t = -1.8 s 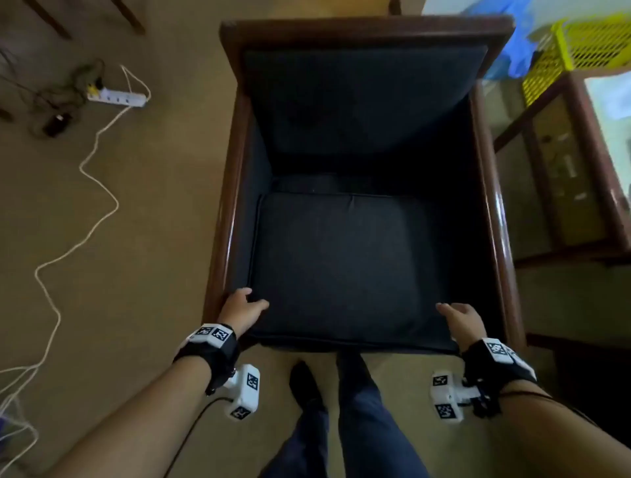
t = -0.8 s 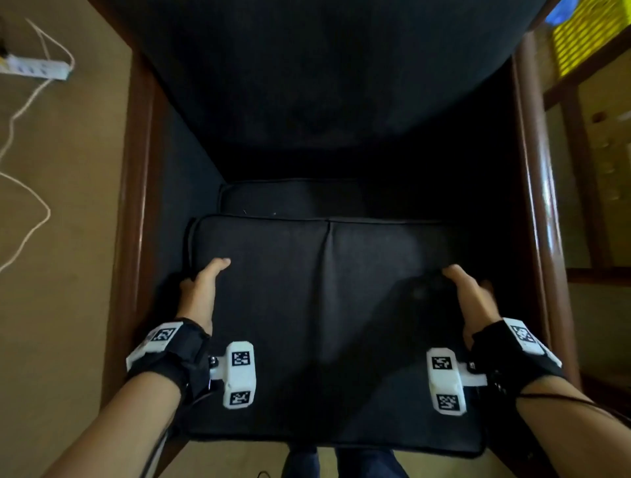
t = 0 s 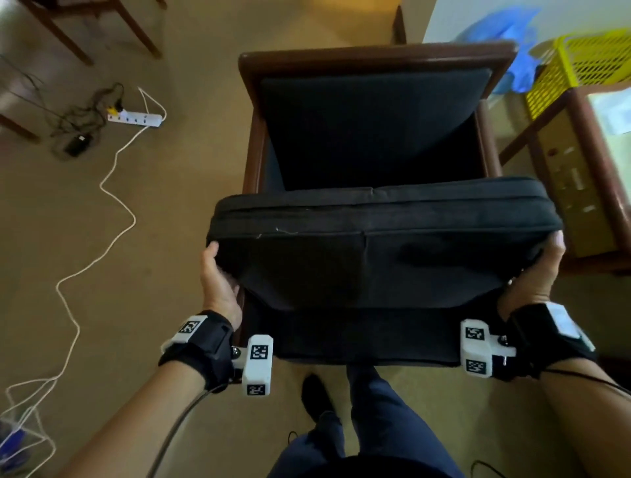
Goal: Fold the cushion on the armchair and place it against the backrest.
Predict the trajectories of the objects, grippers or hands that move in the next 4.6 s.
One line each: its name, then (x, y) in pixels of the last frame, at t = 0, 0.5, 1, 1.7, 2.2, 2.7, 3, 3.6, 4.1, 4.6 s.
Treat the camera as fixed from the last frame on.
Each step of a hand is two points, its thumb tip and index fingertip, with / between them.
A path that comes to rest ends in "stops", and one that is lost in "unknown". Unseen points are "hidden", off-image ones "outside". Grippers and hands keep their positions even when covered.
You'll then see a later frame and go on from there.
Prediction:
dark grey zippered cushion: (380, 256) (379, 264) (393, 255) (360, 255) (369, 113) (372, 198) (386, 193) (334, 199) (455, 185) (461, 172)
left hand: (219, 245)/(240, 247) (240, 239)/(243, 249) (240, 234)/(247, 252) (259, 250)/(246, 211) (333, 142)/(316, 22) (372, 217)/(379, 137) (376, 219)/(380, 136) (243, 221)/(234, 146) (362, 185)/(365, 100) (459, 189)/(419, 69)
right hand: (554, 232)/(512, 216) (530, 256)/(537, 249) (303, 275)/(314, 199) (352, 264)/(356, 210) (448, 193)/(500, 82) (435, 248)/(456, 183) (413, 223)/(425, 124) (418, 237)/(422, 172) (542, 227)/(567, 158) (465, 215)/(479, 91)

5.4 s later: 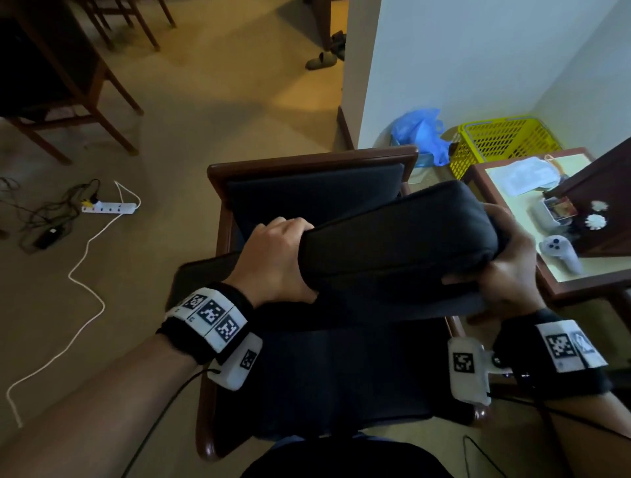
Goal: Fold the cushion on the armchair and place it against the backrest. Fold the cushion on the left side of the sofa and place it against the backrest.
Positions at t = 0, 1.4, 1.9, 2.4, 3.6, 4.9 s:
dark grey zippered cushion: (360, 271) (328, 309) (323, 226) (320, 202) (299, 222) hidden
left hand: (318, 291)/(310, 236) (227, 292)/(216, 303) (218, 218)/(210, 229) (242, 209)/(220, 209) unknown
right hand: (437, 274)/(459, 207) (427, 272)/(441, 279) (418, 194)/(426, 201) (390, 192)/(419, 187) unknown

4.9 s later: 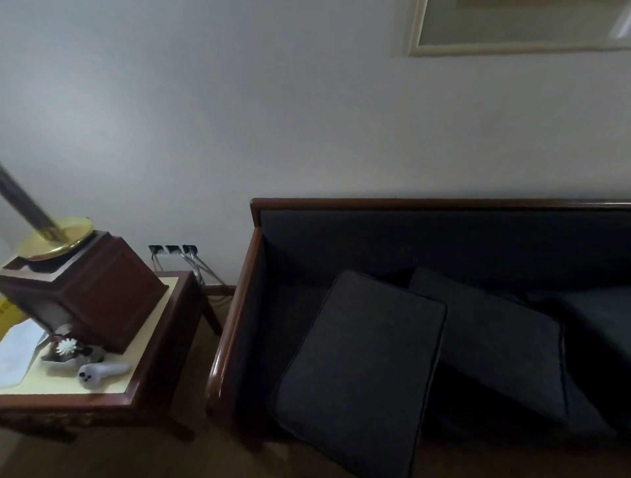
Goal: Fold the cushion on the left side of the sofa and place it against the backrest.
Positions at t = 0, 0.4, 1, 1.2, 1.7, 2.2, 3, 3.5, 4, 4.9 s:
dark grey zippered cushion: (363, 370) (363, 370) (368, 373) (371, 373) (365, 356) (350, 319) (331, 309) (328, 314) (330, 301) (286, 238)

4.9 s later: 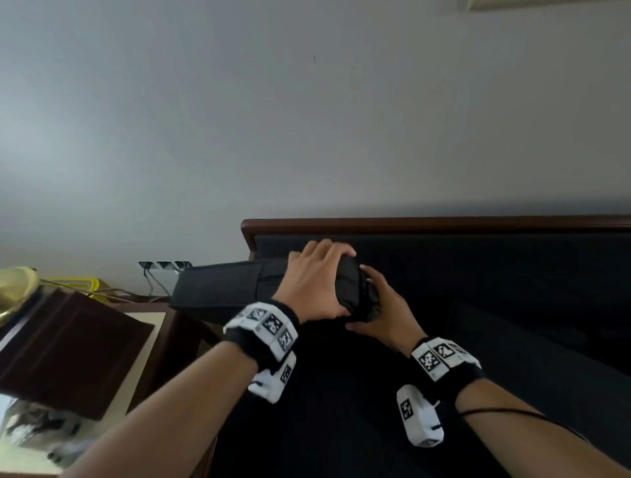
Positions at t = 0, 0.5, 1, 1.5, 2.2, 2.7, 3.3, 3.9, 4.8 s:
dark grey zippered cushion: (281, 301) (339, 308) (341, 344) (388, 305) (378, 340) (368, 367) (364, 355) (344, 301) (337, 275)
left hand: (353, 313)/(355, 255) (281, 327)/(274, 259) (271, 361)/(274, 305) (337, 313)/(364, 252) (331, 349)/(320, 299) (282, 328)/(254, 321) (260, 314)/(235, 316) (280, 289)/(249, 276) unknown
right hand: (346, 329)/(362, 265) (385, 319)/(412, 251) (363, 369)/(363, 311) (418, 350)/(447, 284) (442, 345)/(475, 301) (479, 343)/(512, 356) (491, 327)/(488, 330) (416, 281)/(449, 279) unknown

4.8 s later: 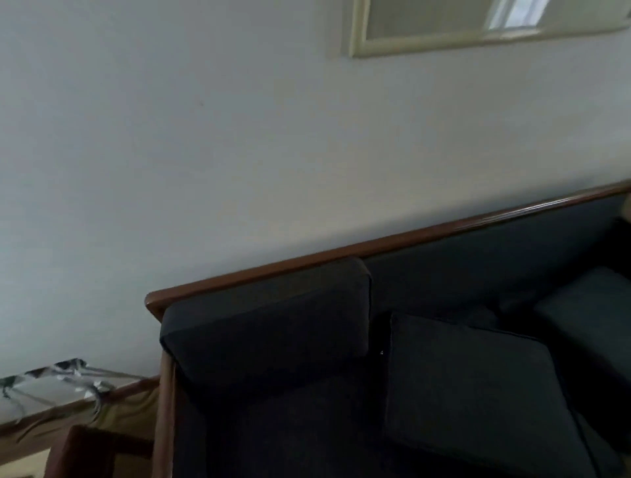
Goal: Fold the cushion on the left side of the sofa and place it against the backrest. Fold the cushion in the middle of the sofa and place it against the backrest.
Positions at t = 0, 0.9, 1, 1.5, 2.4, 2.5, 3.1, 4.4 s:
dark grey zippered cushion: (478, 394) (478, 394) (478, 394) (478, 394) (476, 396) (479, 397) (539, 376) (558, 363)

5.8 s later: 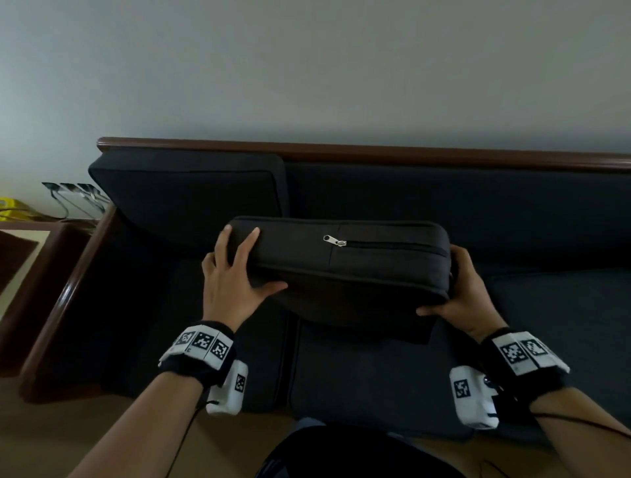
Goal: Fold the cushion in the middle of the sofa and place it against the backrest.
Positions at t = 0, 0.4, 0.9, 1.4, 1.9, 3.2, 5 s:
dark grey zippered cushion: (345, 271) (400, 273) (433, 281) (477, 310) (442, 281) (385, 281) (419, 218)
left hand: (284, 286)/(254, 234) (347, 277)/(324, 222) (366, 289)/(338, 224) (396, 333)/(392, 266) (407, 301)/(408, 246) (283, 257)/(269, 259) unknown
right hand: (412, 314)/(432, 249) (456, 300)/(490, 230) (395, 298)/(410, 225) (493, 360)/(525, 281) (500, 337)/(547, 265) (492, 273)/(496, 278) unknown

